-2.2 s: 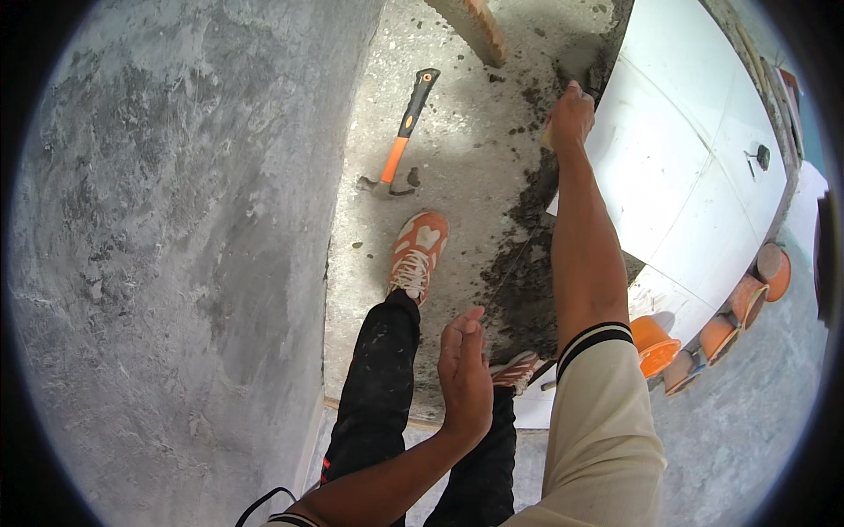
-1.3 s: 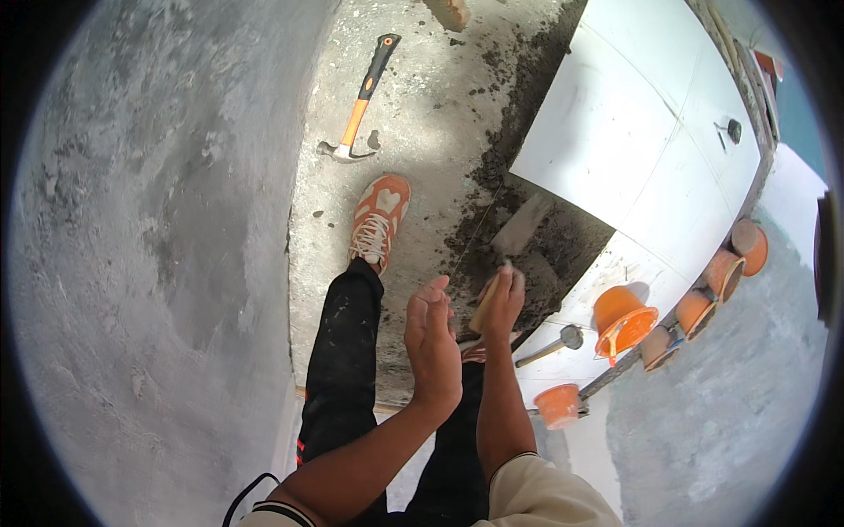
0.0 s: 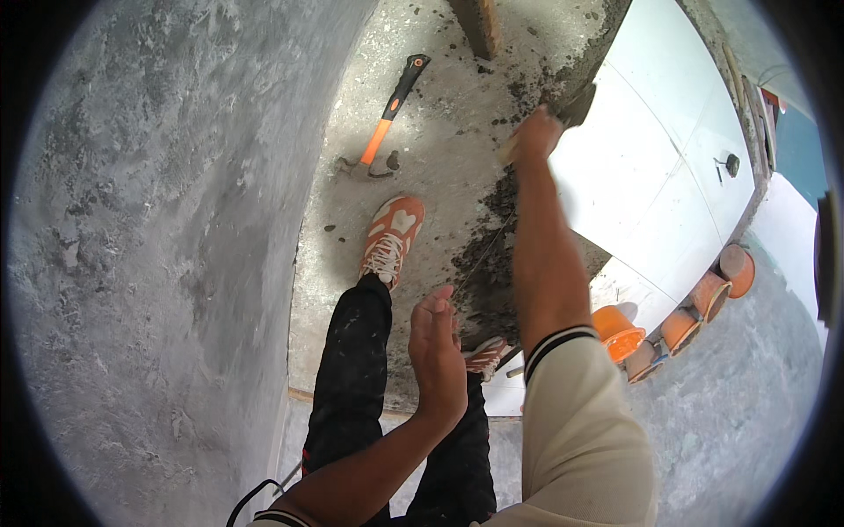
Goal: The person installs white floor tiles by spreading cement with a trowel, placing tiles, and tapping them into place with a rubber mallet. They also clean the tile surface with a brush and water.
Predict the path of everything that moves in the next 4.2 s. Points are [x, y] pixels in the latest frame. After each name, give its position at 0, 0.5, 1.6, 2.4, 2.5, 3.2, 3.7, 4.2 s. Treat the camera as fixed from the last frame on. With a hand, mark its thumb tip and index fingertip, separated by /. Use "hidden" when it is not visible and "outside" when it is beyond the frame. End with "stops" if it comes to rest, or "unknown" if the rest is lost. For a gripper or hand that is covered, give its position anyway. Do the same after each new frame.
steel trowel with wooden handle: [562, 120] [561, 95] [558, 117] [583, 102] [573, 84] [503, 206] [562, 105] [467, 260]
left hand: [437, 301]/[447, 290] [440, 306]/[447, 294] [427, 315]/[439, 300] [434, 300]/[446, 287] [431, 301]/[443, 289] [435, 319]/[441, 304] [432, 320]/[438, 304] [438, 326]/[440, 309]
right hand: [522, 103]/[524, 115] [540, 89]/[538, 102] [535, 119]/[534, 127] [558, 90]/[549, 103] [557, 77]/[546, 89] [481, 205]/[488, 206] [530, 127]/[545, 120] [447, 277]/[465, 266]

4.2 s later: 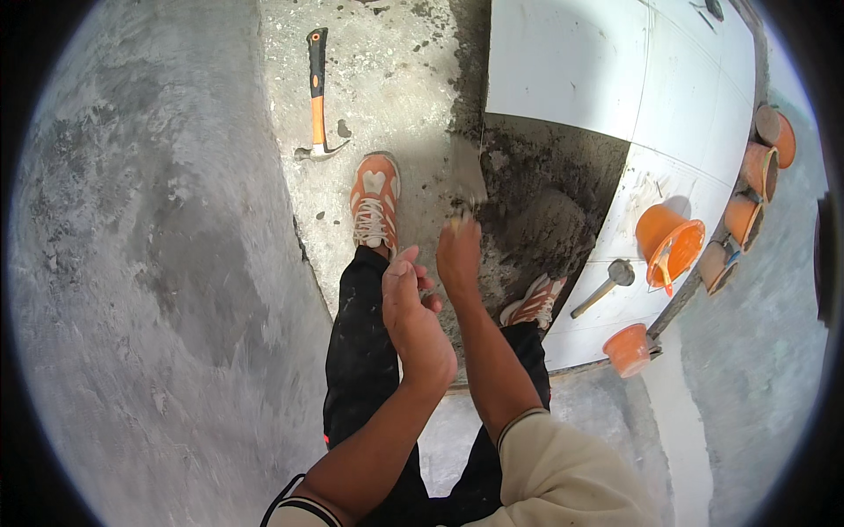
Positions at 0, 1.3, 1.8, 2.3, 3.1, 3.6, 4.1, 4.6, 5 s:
steel trowel with wooden handle: [464, 198] [594, 167] [567, 388] [598, 375] [601, 261] [553, 449] [537, 345] [508, 230] [522, 215]
left hand: [402, 266]/[412, 249] [451, 264]/[457, 251] [445, 366]/[423, 335] [471, 426]/[452, 414] [444, 441]/[434, 419] [401, 484]/[399, 473] [412, 307]/[399, 292] [436, 174]/[430, 174] [461, 212]/[460, 206]
right hand: [447, 221]/[467, 205] [592, 190]/[597, 183] [563, 412]/[573, 399] [595, 396]/[598, 394] [593, 285]/[598, 282] [527, 482]/[541, 478] [523, 366]/[518, 365] [499, 236]/[508, 232] [510, 220]/[519, 213]

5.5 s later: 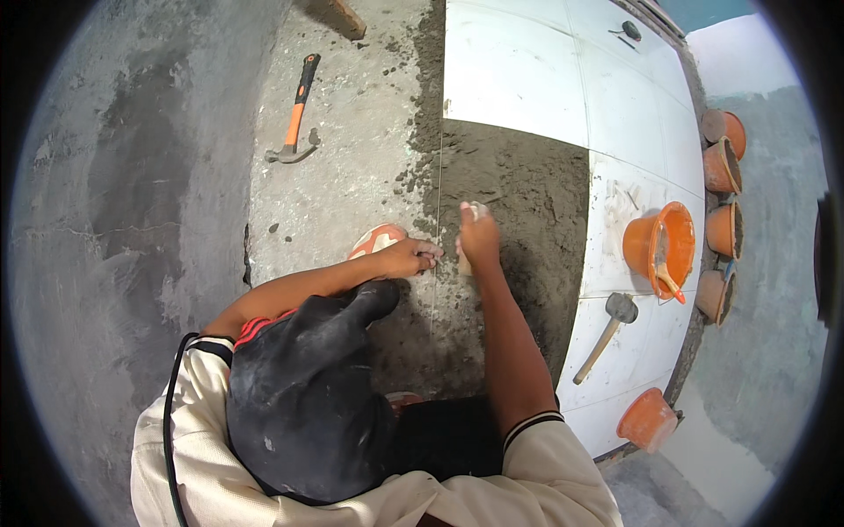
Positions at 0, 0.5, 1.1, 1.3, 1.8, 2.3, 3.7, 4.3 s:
steel trowel with wooden handle: [477, 200] [479, 197] [480, 191] [475, 187] [494, 186] [580, 269] [531, 292] [541, 302]
left hand: [438, 266]/[447, 260] [425, 265]/[440, 251] [427, 268]/[442, 251] [426, 268]/[444, 250] [427, 269]/[443, 251] [420, 266]/[435, 252] [422, 295]/[434, 288] [421, 301]/[434, 293]
right hand: [474, 209]/[481, 209] [464, 211]/[473, 212] [470, 195]/[468, 207] [469, 192]/[472, 201] [481, 188]/[476, 199] [568, 285]/[561, 289] [522, 307]/[526, 306] [535, 315]/[538, 316]

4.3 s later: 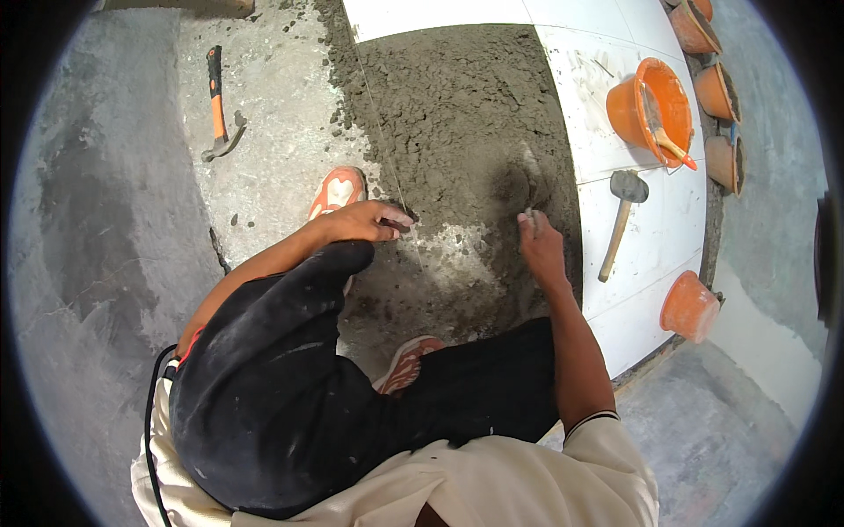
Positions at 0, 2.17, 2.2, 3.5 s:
steel trowel with wooden handle: [530, 200] [421, 128] [422, 133] [440, 257]
left hand: [396, 236]/[410, 223] [350, 194]/[355, 186] [349, 195]/[353, 187] [324, 197]/[331, 188]
right hand: [527, 215]/[533, 216] [423, 126]/[432, 146] [427, 140]/[437, 160] [445, 269]/[453, 261]

